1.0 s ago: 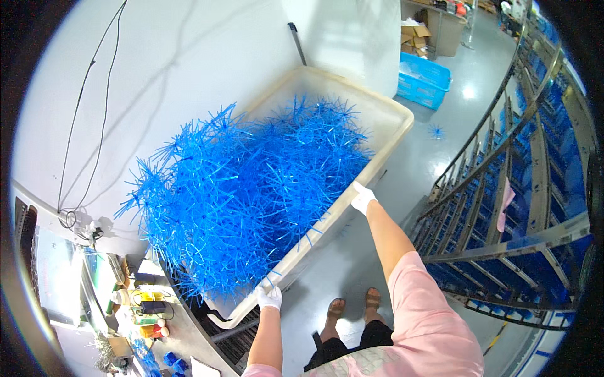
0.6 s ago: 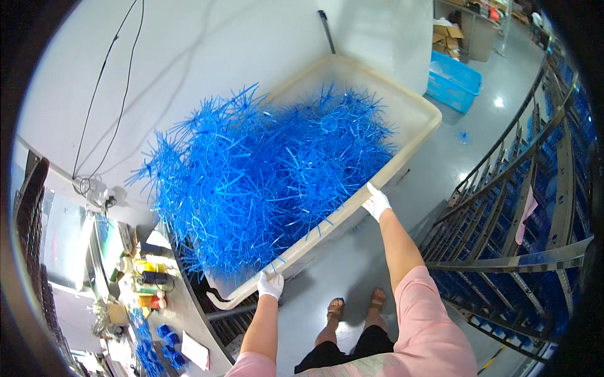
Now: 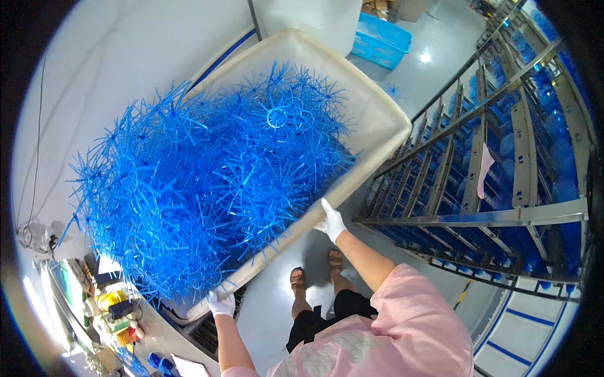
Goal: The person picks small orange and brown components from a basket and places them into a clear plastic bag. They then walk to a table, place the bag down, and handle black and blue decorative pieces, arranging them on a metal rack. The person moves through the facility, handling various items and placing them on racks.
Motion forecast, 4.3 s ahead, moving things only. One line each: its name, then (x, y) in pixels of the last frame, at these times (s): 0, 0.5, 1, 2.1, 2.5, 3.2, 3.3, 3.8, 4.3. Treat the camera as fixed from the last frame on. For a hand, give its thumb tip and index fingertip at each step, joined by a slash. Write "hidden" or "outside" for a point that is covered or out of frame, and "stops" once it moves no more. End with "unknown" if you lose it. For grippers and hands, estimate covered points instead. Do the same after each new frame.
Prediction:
white bin of blue spiky pieces: (241, 174) (237, 175) (267, 138) stops
metal rack of blue discs: (486, 174) (486, 174) (559, 193) (532, 165) (542, 162) (542, 138) (547, 131) (549, 122) (547, 115)
left hand: (207, 291)/(212, 288) (201, 286)/(209, 281) (234, 268)/(240, 264) (492, 270)/(503, 260) (495, 284)/(512, 280) (514, 97)/(518, 78) (512, 70)/(509, 49) (522, 77)/(522, 64) (524, 72)/(522, 62)
right hand: (323, 199)/(316, 206) (319, 222)/(325, 225) (404, 215)/(404, 214) (530, 306)/(530, 303) (537, 308)/(537, 305) (563, 248)/(561, 242) (563, 232)/(564, 240) (562, 218)/(568, 228) (564, 193)/(572, 202)

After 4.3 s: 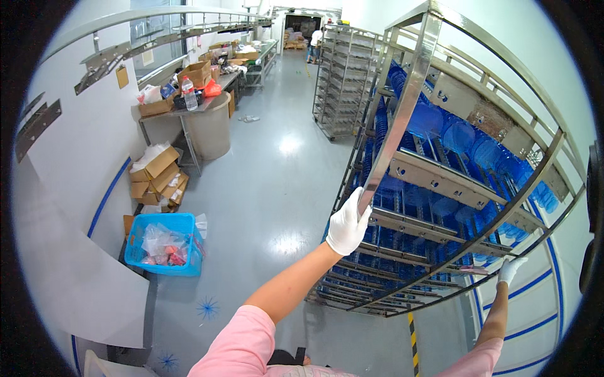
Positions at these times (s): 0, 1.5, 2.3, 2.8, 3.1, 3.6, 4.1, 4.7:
metal rack of blue discs: (439, 193) (381, 93) (374, 76) stops
metal rack of clear discs: (344, 83) (344, 83) (344, 83) (356, 73) (356, 66) (359, 72) (361, 72) (364, 69)
left hand: (369, 209)/(358, 188) (360, 105)/(366, 101) (318, 86)/(319, 87) (338, 59)/(336, 53) (338, 65)/(335, 57) (336, 63)/(335, 58) (342, 59)/(341, 56) (342, 57)/(342, 57)
right hand: (509, 259)/(525, 257) (395, 183)/(398, 185) (368, 78)/(372, 77) (384, 80)/(386, 82) (354, 68)/(361, 70) (349, 70)/(352, 72) (343, 62)/(343, 61) (359, 57)/(364, 55)

